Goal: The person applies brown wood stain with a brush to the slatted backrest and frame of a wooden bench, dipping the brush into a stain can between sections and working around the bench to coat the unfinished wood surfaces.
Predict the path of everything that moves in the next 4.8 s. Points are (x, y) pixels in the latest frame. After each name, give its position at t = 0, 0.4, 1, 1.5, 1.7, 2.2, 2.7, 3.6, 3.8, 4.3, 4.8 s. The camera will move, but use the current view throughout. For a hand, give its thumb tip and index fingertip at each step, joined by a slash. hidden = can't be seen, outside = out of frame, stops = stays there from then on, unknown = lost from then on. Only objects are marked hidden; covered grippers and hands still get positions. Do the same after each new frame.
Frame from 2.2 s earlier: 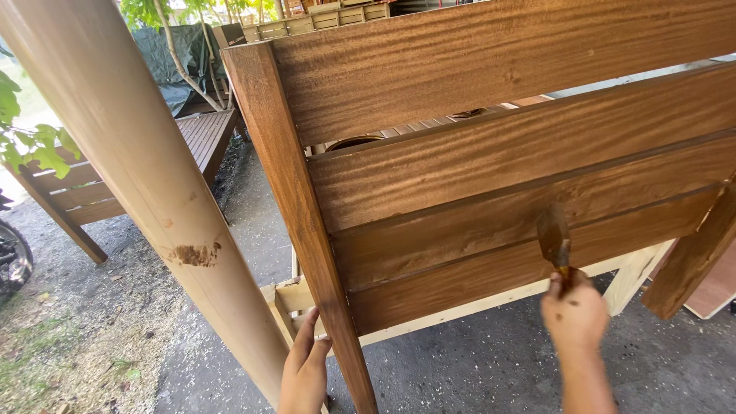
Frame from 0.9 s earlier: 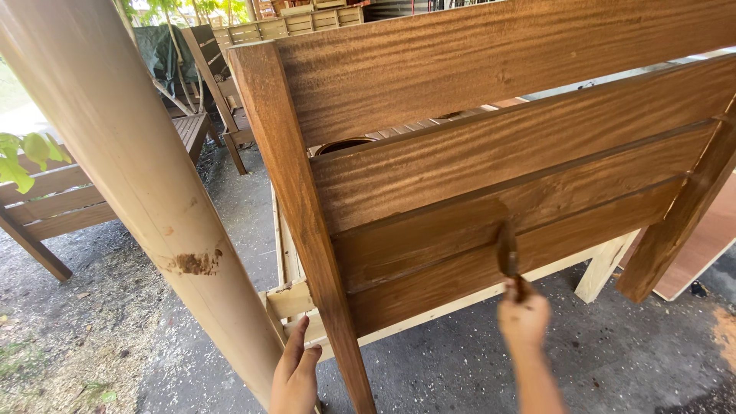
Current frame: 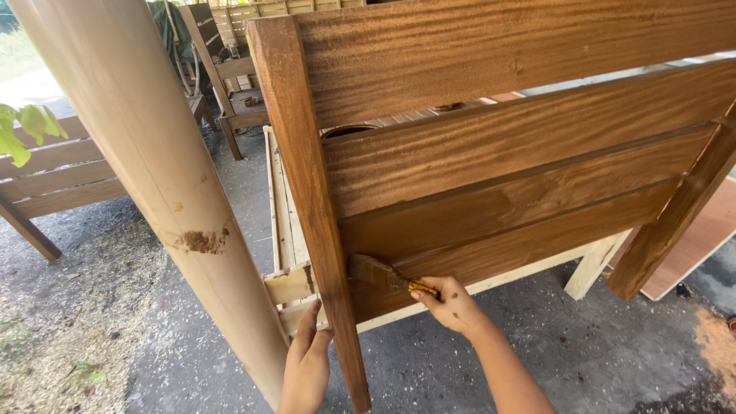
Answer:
paintbrush with yellow handle: (393, 278) (385, 288) (458, 282) (403, 300) (519, 272) (495, 238) (563, 240) (403, 219) (454, 183) (418, 124) (476, 120)
left hand: (325, 330)/(316, 304) (320, 336)/(310, 309) (319, 344)/(309, 318) (350, 334)/(343, 307) (364, 331)/(355, 302) (397, 268)/(384, 248) (409, 267)/(397, 246) (371, 281)/(358, 245) (351, 273)/(340, 236) (334, 253)/(323, 212) (346, 237)/(319, 200)
right hand: (412, 293)/(414, 297) (409, 304)/(408, 303) (469, 310)/(476, 312) (409, 318)/(411, 310) (522, 289)/(528, 282) (489, 248)/(484, 247) (559, 247)/(551, 257) (413, 246)/(410, 246) (473, 220)/(465, 234) (429, 169)/(439, 139) (484, 163)/(493, 127)

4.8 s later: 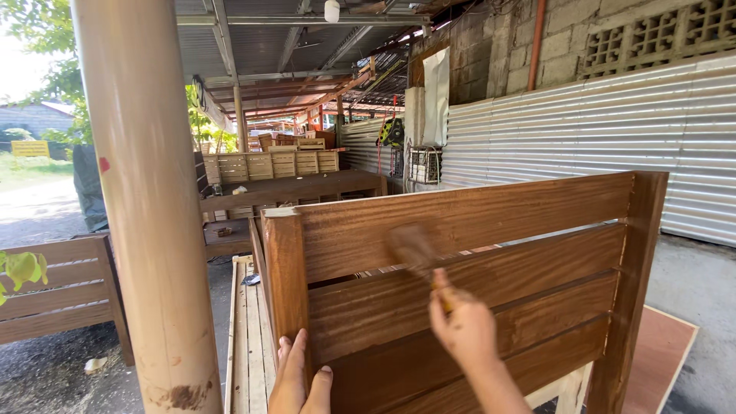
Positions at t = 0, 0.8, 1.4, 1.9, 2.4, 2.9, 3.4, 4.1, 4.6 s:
paintbrush with yellow handle: (425, 265) (510, 248) (490, 233) (474, 228) (337, 278) (357, 329) (387, 400) (401, 313) (357, 391)
left hand: (322, 372)/(299, 335) (369, 352)/(343, 309) (329, 360)/(298, 317) (305, 365)/(272, 328) (316, 371)/(286, 332) outside/(234, 385) outside outside outside
right hand: (436, 298)/(439, 270) (504, 266)/(508, 258) (484, 252)/(485, 250) (467, 247)/(476, 238) (358, 325)/(354, 294) (365, 370)/(369, 333) outside (397, 327)/(402, 328) (373, 409)/(368, 411)

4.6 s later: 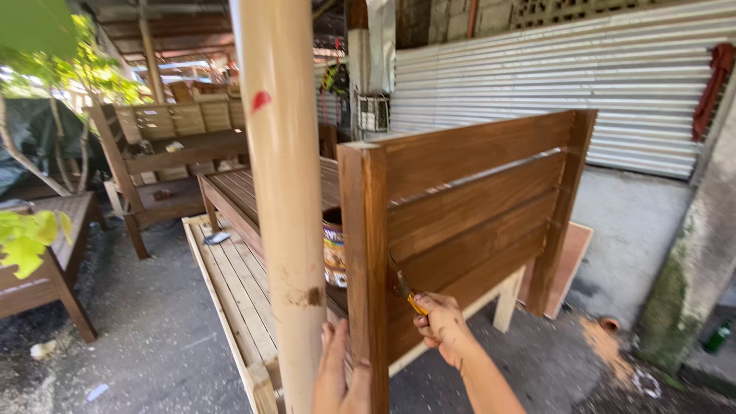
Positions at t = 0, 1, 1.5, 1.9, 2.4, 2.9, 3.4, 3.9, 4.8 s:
paintbrush with yellow handle: (404, 287) outside (227, 352) (280, 323) (335, 276) (387, 278) (355, 249) (341, 248) (285, 135)
left hand: (359, 364)/(340, 322) outside (176, 366)/(162, 339) (236, 300)/(235, 284) (297, 253)/(306, 239) (338, 261)/(350, 242) (338, 247)/(353, 232) (362, 276)/(377, 256) (347, 239)/(376, 207)
right hand: (420, 296)/(413, 300) outside (217, 366)/(235, 344) (272, 338)/(288, 322) (315, 303)/(337, 295) (368, 303)/(383, 305) (355, 254)/(363, 247) (342, 250)/(348, 244) (226, 133)/(265, 113)

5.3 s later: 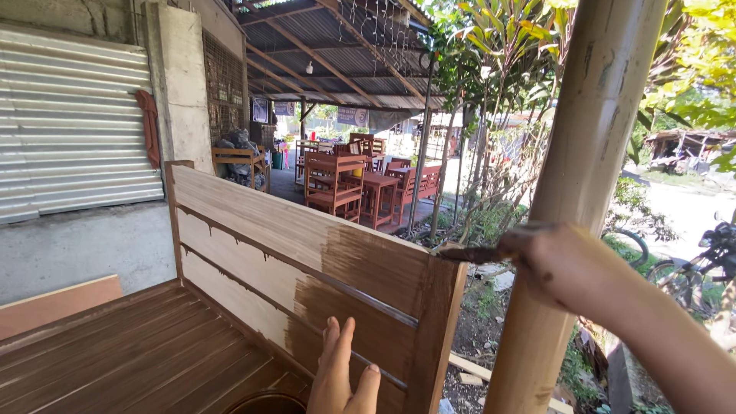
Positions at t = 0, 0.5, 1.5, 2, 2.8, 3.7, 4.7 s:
paintbrush with yellow handle: (483, 254) (473, 250) (465, 252) (448, 249) (500, 249) (494, 253) (456, 293)
left hand: (372, 370)/(347, 317) (401, 363)/(378, 312) (387, 345)/(366, 295) (367, 353)/(342, 309) (338, 351)/(312, 307) (358, 362)/(333, 318) (355, 371)/(328, 327)
right hand: (520, 260)/(501, 251) (496, 245)/(513, 247) (484, 257)/(489, 258) (469, 255)/(475, 254) (510, 258)/(523, 257) (513, 258)/(525, 252) (495, 308)/(493, 308)

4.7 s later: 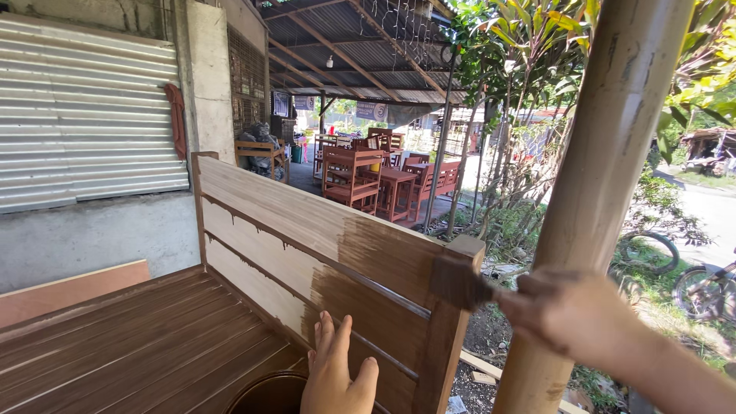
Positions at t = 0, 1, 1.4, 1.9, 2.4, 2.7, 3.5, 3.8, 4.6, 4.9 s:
paintbrush with yellow handle: (474, 287) (473, 249) (456, 232) (339, 199) (415, 197) (366, 206) (374, 211) (426, 227) (470, 244) (484, 249)
left hand: (368, 361)/(343, 316) (357, 362)/(332, 317) (357, 366)/(330, 322) (308, 314)/(297, 297) (321, 330)/(315, 305) (316, 322)/(308, 301) (363, 371)/(338, 332) (392, 379)/(369, 332) (408, 389)/(383, 333) (388, 396)/(361, 342)
right hand: (514, 305)/(512, 304) (491, 260)/(504, 260) (473, 225)/(481, 217) (343, 192)/(349, 189) (428, 190)/(434, 191) (383, 205)/(386, 198) (391, 216)/(386, 207) (445, 232)/(445, 227) (486, 240)/(495, 241) (503, 250)/(509, 254)

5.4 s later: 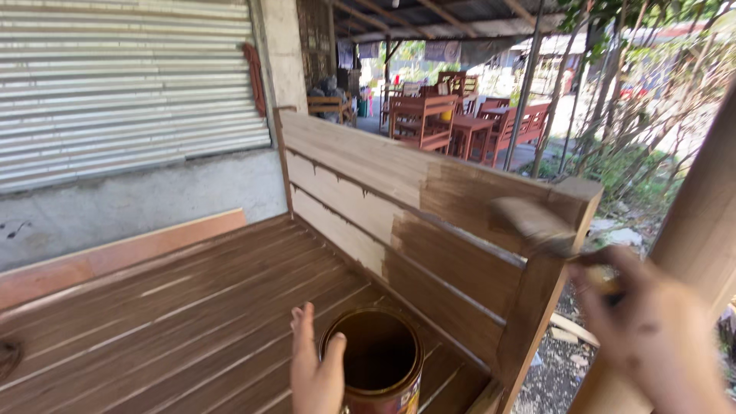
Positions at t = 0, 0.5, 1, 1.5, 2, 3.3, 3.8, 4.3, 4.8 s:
paintbrush with yellow handle: (552, 241) (442, 320) (459, 337) outside outside (658, 243) (506, 209) (419, 185) (356, 163)
open can of wood stain: (373, 363) (369, 381) (389, 396) outside outside (627, 268) (505, 230) (419, 197) (362, 170)
left hand: (342, 332)/(304, 302) outside/(328, 347) outside/(344, 353) outside outside (633, 288)/(575, 252) (506, 242)/(464, 225) (422, 210)/(387, 202) (364, 181)/(333, 179)
right hand: (571, 275)/(589, 268) (438, 357)/(444, 361) (455, 372)/(452, 379) outside outside (658, 264)/(656, 270) (509, 221)/(507, 227) (425, 195)/(422, 201) (362, 171)/(360, 175)

